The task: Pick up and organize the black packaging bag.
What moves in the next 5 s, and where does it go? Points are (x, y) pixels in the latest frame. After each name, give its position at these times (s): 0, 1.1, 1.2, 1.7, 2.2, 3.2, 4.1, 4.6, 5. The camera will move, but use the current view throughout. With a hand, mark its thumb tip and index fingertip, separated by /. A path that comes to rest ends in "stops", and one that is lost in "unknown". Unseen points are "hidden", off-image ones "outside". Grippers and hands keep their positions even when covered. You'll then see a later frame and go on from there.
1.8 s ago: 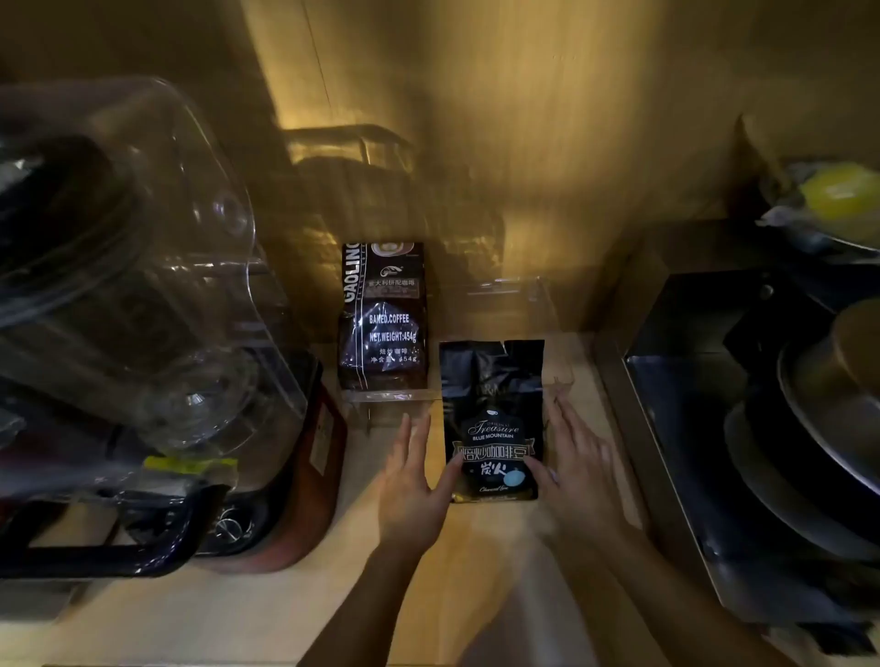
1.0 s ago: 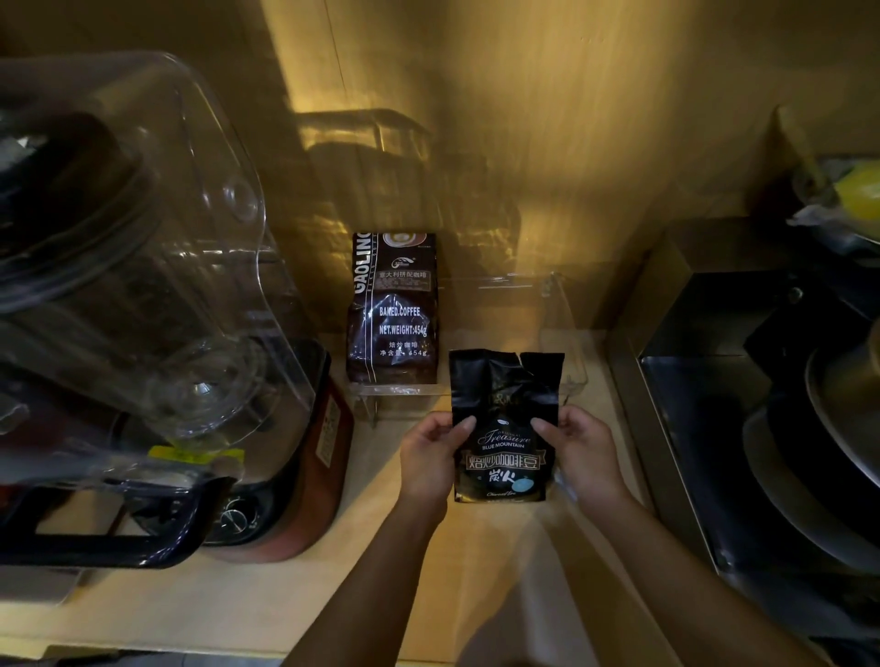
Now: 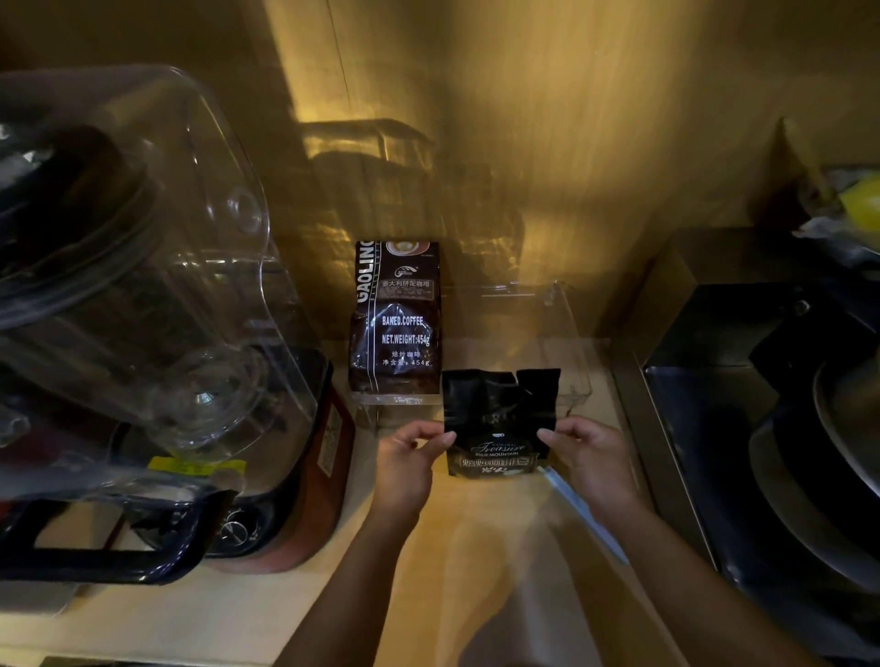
black coffee bag: (499, 426) (503, 437) (498, 446) (495, 440) (501, 454) (491, 468) (493, 472) (491, 487) (499, 499)
left hand: (451, 435)/(453, 434) (450, 426)/(459, 427) (445, 429)/(454, 430) (475, 473)/(461, 424) (496, 473)/(482, 442) (467, 441)/(472, 442) (470, 451)/(470, 436) (453, 457)/(459, 450) (489, 479)/(474, 465)
right hand: (538, 432)/(540, 435) (541, 416)/(528, 407) (538, 426)/(528, 422) (531, 469)/(518, 418) (502, 478)/(510, 437) (509, 433)/(502, 441) (526, 441)/(534, 459) (533, 458)/(532, 449) (536, 451)/(532, 468)

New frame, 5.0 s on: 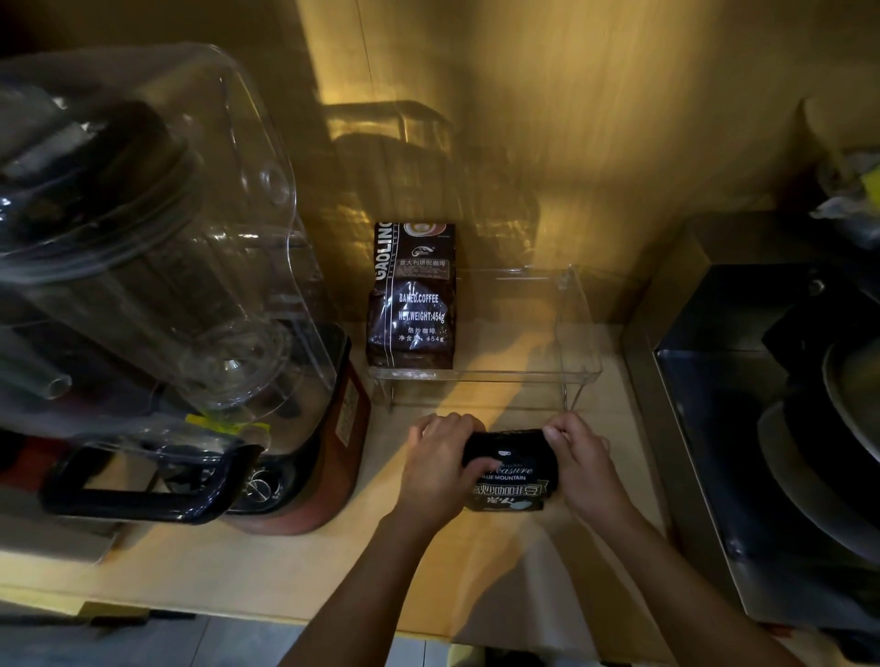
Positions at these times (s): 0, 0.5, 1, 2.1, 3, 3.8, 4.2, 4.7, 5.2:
black coffee bag: (509, 469) (503, 478) (507, 478) (506, 470) (499, 485) (532, 482) (519, 482) (515, 477) (528, 475)
left hand: (499, 450)/(485, 436) (484, 446)/(481, 442) (487, 445)/(486, 437) (470, 429)/(467, 436) (440, 483)/(457, 479) (504, 468)/(508, 459) (487, 446)/(475, 457) (466, 437)/(470, 451) (503, 424)/(499, 432)
right hand: (546, 425)/(541, 440) (547, 429)/(543, 442) (544, 430)/(546, 444) (537, 428)/(538, 430) (534, 459)/(530, 472) (568, 456)/(561, 464) (567, 447)/(563, 457) (555, 435)/(556, 441) (555, 421)/(560, 431)

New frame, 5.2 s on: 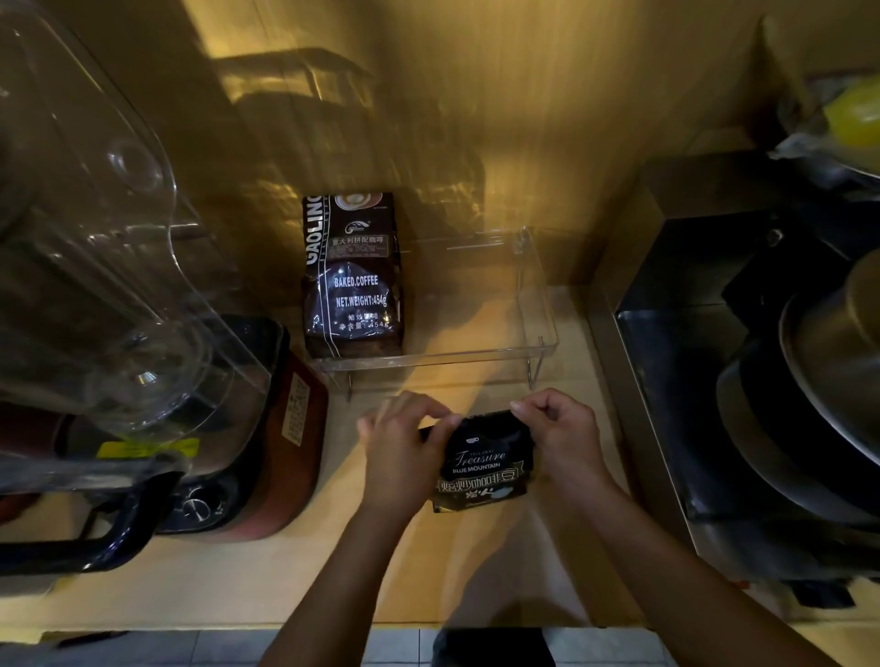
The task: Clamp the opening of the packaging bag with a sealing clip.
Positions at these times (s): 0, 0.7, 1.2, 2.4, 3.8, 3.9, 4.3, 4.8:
black coffee bag: (484, 462) (487, 451) (474, 446) (467, 447) (487, 466) (489, 467) (499, 469) (496, 472)
light blue sealing clip: hidden (556, 456) (548, 403) (523, 407) (545, 416) (541, 417) (507, 430) (511, 431)
left hand: (455, 411)/(451, 421) (490, 390)/(490, 394) (470, 388)/(498, 379) (473, 362)/(481, 387) (470, 415)/(478, 421) (469, 417)/(481, 424) (475, 439)/(493, 432) (472, 423)/(491, 432)
right hand: (511, 402)/(515, 412) (547, 462)/(557, 442) (546, 412)/(541, 407) (537, 432)/(534, 416) (565, 429)/(556, 408) (559, 428)/(548, 409) (520, 439)/(511, 417) (537, 443)/(541, 426)

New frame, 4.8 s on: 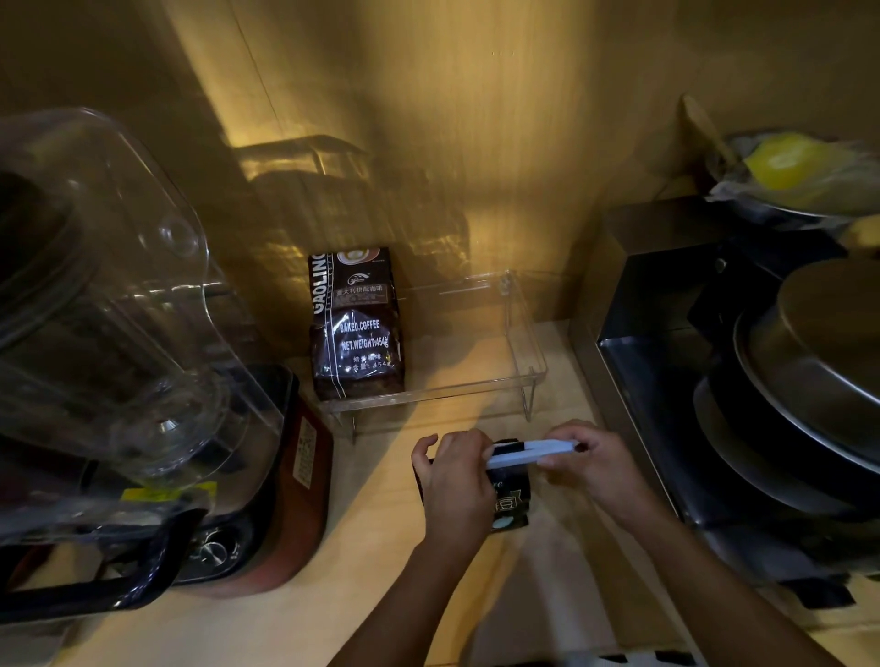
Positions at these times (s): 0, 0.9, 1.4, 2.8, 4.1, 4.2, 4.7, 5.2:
black coffee bag: (500, 494) (497, 497) (493, 499) (486, 498) (482, 497) (480, 497) stops
light blue sealing clip: (512, 455) (472, 464) (477, 465) (483, 468) (487, 465) (487, 463) (479, 467) (479, 464)
left hand: (475, 449)/(493, 456) (474, 456)/(488, 460) (495, 465)/(489, 437) (474, 465)/(465, 448) (457, 469)/(450, 459) (454, 469)/(448, 460) (459, 470)/(447, 470) (454, 471)/(448, 462)
right hand: (537, 465)/(539, 448) (514, 471)/(511, 449) (501, 478)/(503, 455) (495, 464)/(500, 458) (484, 462)/(490, 450) (480, 459)/(482, 445) (478, 477)/(475, 466) (460, 473)/(462, 452)

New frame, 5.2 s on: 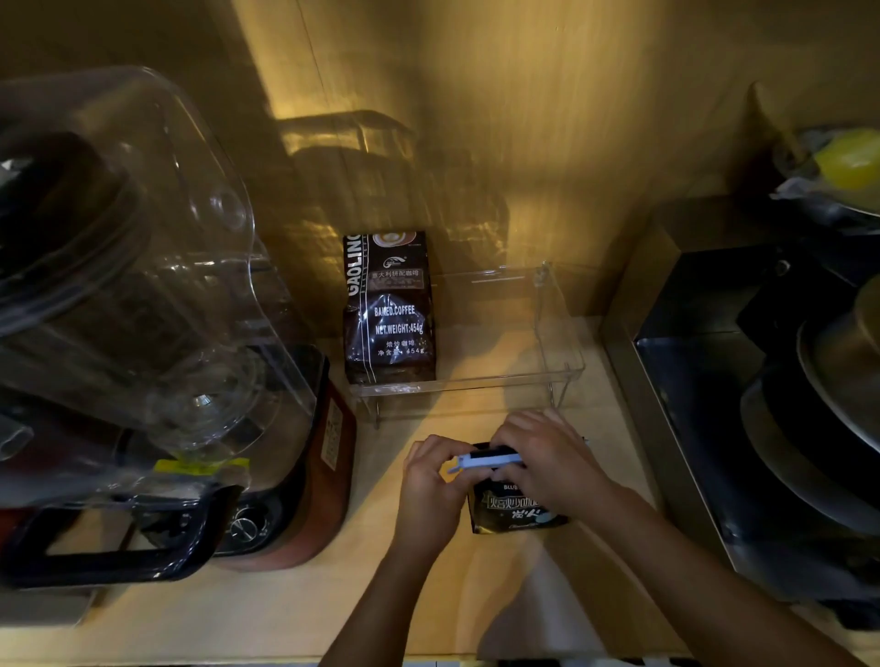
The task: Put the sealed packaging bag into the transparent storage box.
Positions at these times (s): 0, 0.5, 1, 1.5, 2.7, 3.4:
black coffee bag: (509, 498) (519, 474) (515, 466) (516, 346) (506, 276) (496, 244)
light blue sealing clip: (512, 458) (510, 435) (508, 422) (506, 285) (497, 229) (488, 200)
left hand: (486, 464)/(480, 454) (483, 470)/(465, 458) (470, 467)/(464, 482) (456, 345)/(451, 360) (498, 298)/(463, 287) (490, 261)/(451, 254)
right hand: (492, 466)/(494, 445) (554, 447)/(581, 418) (558, 459)/(571, 472) (563, 335)/(582, 343) (527, 315)/(542, 292) (512, 284)/(529, 269)

